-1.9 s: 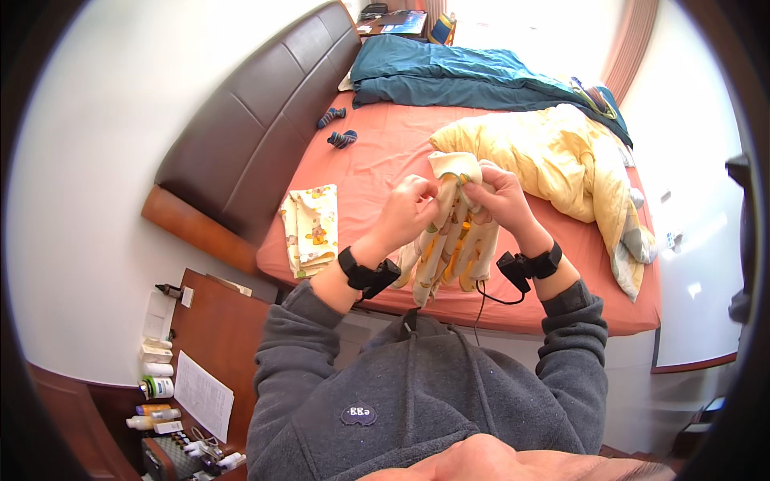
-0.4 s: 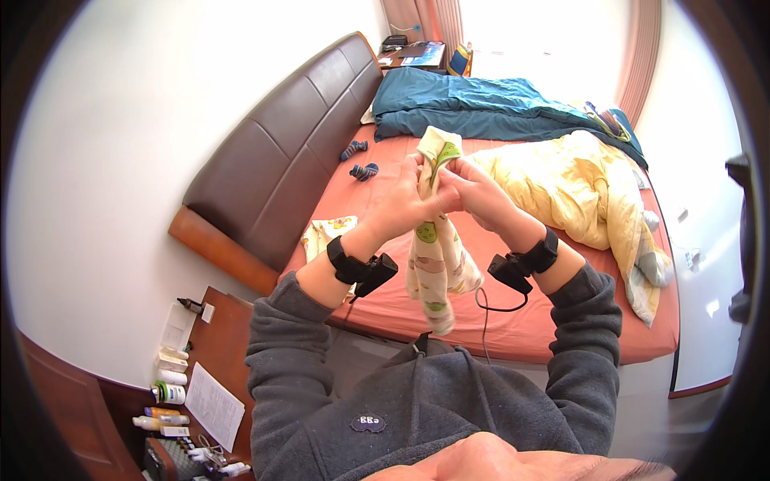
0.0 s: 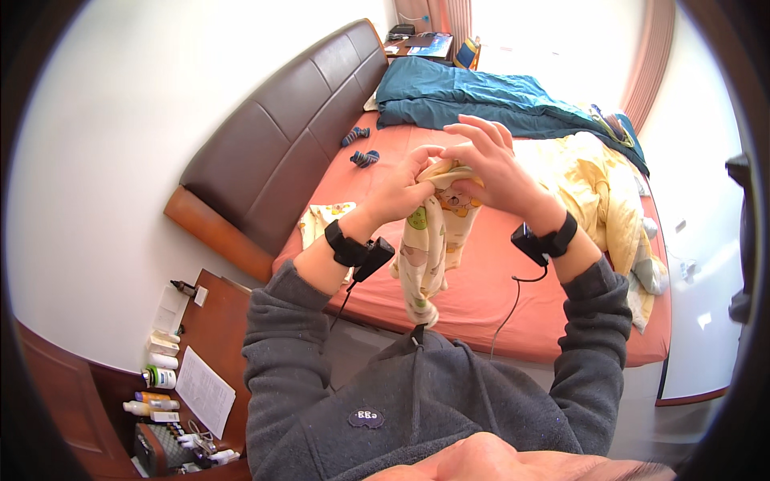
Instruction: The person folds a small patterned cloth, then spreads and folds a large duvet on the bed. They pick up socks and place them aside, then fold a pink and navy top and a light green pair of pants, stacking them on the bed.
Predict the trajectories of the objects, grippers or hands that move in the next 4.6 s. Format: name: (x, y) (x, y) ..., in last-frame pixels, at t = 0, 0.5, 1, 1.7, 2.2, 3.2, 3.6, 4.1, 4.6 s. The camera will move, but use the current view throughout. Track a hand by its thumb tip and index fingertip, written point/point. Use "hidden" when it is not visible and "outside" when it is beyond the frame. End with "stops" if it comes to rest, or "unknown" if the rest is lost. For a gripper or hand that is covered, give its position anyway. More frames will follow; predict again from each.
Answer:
cream bear-print cloth: (433, 231) (443, 224) (467, 208) (483, 208) (475, 197) (440, 198) (438, 211) (385, 264) (318, 249)
left hand: (431, 186)/(444, 156) (395, 217)/(390, 199) (430, 274)/(417, 253) (419, 283)/(422, 270) (323, 219)/(326, 219) (384, 214)/(403, 201) (382, 233)/(391, 218) (332, 298)/(328, 279) (284, 246)/(275, 240)
right hand: (466, 178)/(455, 156) (443, 153)/(425, 150) (474, 126)/(462, 125) (502, 108)/(485, 105) (573, 135)/(573, 128) (491, 103)/(491, 96) (491, 126)/(491, 115) (408, 215)/(402, 202) (322, 167)/(323, 144)

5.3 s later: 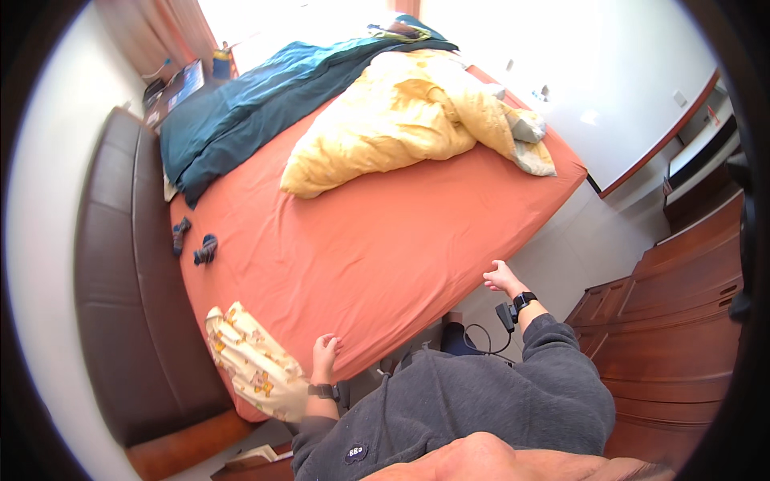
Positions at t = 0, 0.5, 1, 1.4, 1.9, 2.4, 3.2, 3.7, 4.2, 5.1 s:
yellow and pastel patterned duvet: (409, 120) (409, 120) (414, 121) (425, 129) (445, 129) (435, 162) (415, 187) (406, 195) (402, 208) (434, 181)
left hand: (333, 338)/(332, 335) (395, 339)/(392, 339) (420, 264)/(417, 263) (445, 250)/(443, 252) (406, 249)/(397, 248) (461, 241)/(433, 223) (290, 247)/(281, 238) (387, 290)/(388, 263) (329, 400)/(339, 389) (371, 340)/(357, 324)
right hand: (484, 275)/(494, 262) (485, 130)/(500, 117) (506, 180)/(493, 175) (516, 144)/(515, 150) (485, 171)/(462, 150) (517, 185)/(499, 188) (404, 337)/(387, 339) (418, 350)/(396, 344) (467, 171)/(457, 179) (570, 100)/(552, 96)

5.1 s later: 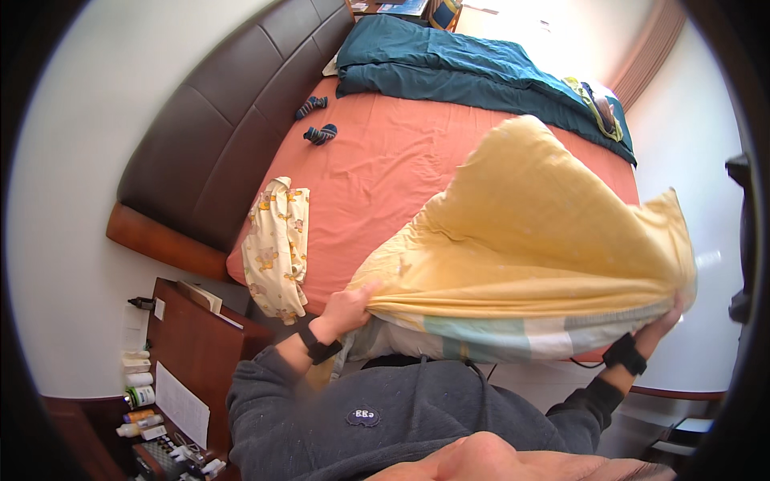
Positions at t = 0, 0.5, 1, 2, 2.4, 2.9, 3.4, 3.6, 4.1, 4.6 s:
yellow and pastel patterned duvet: (529, 247) (476, 213) (434, 215) (511, 247) stops
left hand: (371, 306)/(375, 286) (315, 210)/(325, 206) (287, 254)/(273, 248) (479, 330)/(481, 313) (536, 353)/(535, 342) (602, 344)/(599, 333) (638, 312)/(630, 300) (659, 343)/(657, 337) (644, 301)/(637, 291) (628, 276)/(620, 277)
right hand: (674, 287)/(665, 270) (577, 78)/(571, 71) (441, 235)/(450, 209) (538, 439)/(540, 436) (580, 458)/(581, 455) (608, 453)/(607, 452) (609, 462)/(610, 462) (658, 415)/(658, 413) (672, 338)/(670, 336) (665, 267)/(661, 264)

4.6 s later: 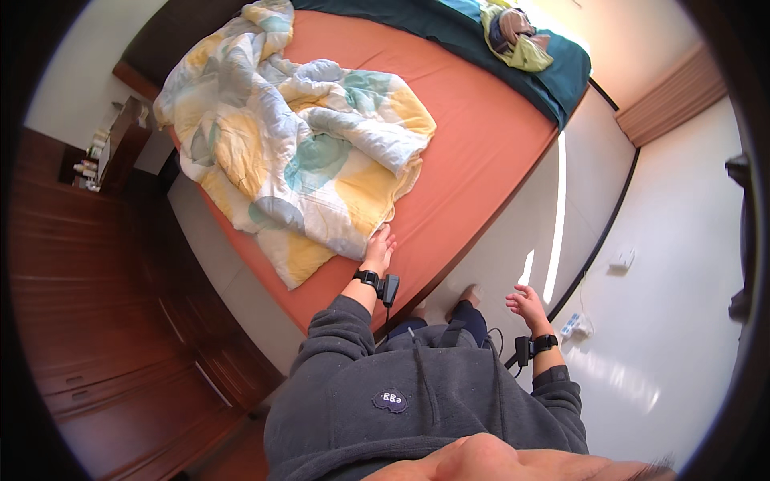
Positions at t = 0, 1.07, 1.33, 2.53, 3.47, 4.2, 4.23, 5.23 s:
yellow and pastel patterned duvet: (295, 144) (401, 68) (368, 97) (351, 111) (316, 157) (212, 160) (206, 167) (248, 109)
left hand: (386, 225)/(386, 226) (421, 240)/(419, 240) (457, 251)/(454, 251) (297, 265)/(307, 268) (287, 414)/(289, 385) (235, 426)/(266, 407) (224, 425)/(257, 410) (161, 190)/(182, 201)
right hand: (514, 293)/(515, 286) (606, 45)/(598, 33) (566, 115)/(563, 104) (598, 233)/(603, 227) (479, 329)/(490, 305) (227, 344)/(232, 325) (228, 337)/(236, 319) (133, 404)/(150, 393)

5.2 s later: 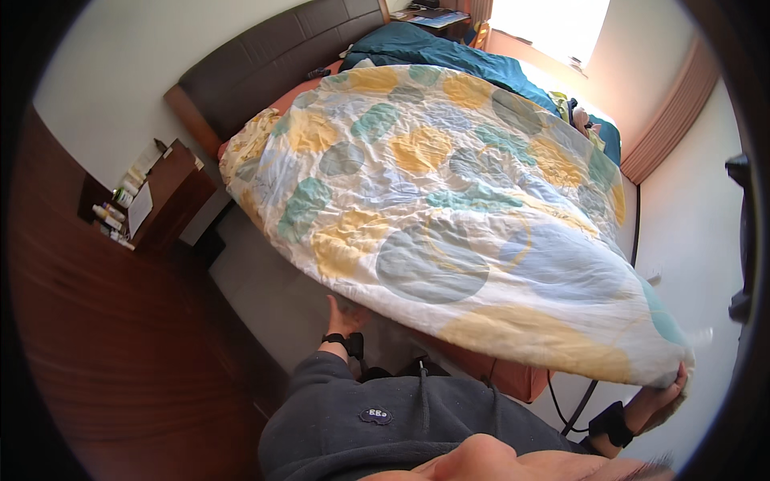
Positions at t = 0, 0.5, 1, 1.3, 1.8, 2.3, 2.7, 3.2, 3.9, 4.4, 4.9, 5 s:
yellow and pastel patterned duvet: (445, 204) (423, 169) (419, 152) (436, 138) (468, 127) (506, 81) (507, 111) (502, 161) (546, 149) (497, 153) (465, 134) (456, 136)
left hand: (327, 296)/(346, 305) (250, 165)/(262, 161) (154, 174)/(161, 170) (147, 170)/(167, 173) (292, 87)/(295, 92) outside (386, 40)/(383, 38) (394, 144)/(392, 160) (471, 143)/(474, 145) (468, 154)/(466, 160) (461, 162)/(459, 167) (421, 167)/(420, 173)
right hand: (674, 362)/(674, 349) (658, 412)/(649, 397) (690, 422)/(677, 406) (683, 442)/(674, 435) (696, 286)/(688, 291) (701, 90)/(703, 92) (662, 184)/(660, 184) (611, 238)/(608, 245) (663, 183)/(662, 186) (627, 217)/(622, 226) (630, 225)/(632, 235) (603, 221)/(605, 228)

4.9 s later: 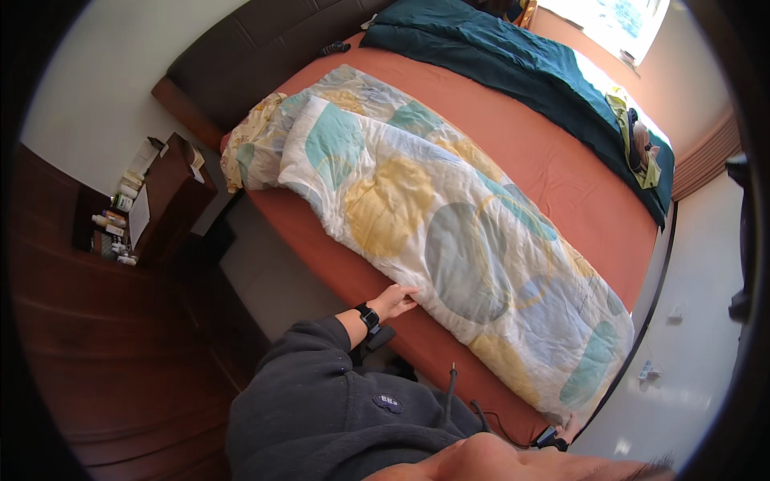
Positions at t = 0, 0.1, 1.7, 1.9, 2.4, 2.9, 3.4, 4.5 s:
yellow and pastel patterned duvet: (445, 234) (439, 222) (326, 121) (347, 81) (365, 167) (357, 146) (336, 110) (353, 141)
blue striped sock: hidden hidden hidden hidden (264, 108) (264, 108) (272, 114) (239, 119)
left hand: (413, 284)/(414, 281) (371, 263)/(373, 264) (249, 61)/(254, 59) (253, 10)/(261, 5) (286, 118)/(291, 124) (293, 125)/(296, 122) (285, 128)/(289, 123) (276, 106)/(277, 100)
right hand: (574, 410)/(570, 416) (551, 391)/(551, 394) (418, 106)/(429, 98) (451, 71)/(472, 66) (374, 211)/(379, 218) (310, 168)/(308, 153) (328, 52)/(334, 47) (304, 151)/(323, 130)

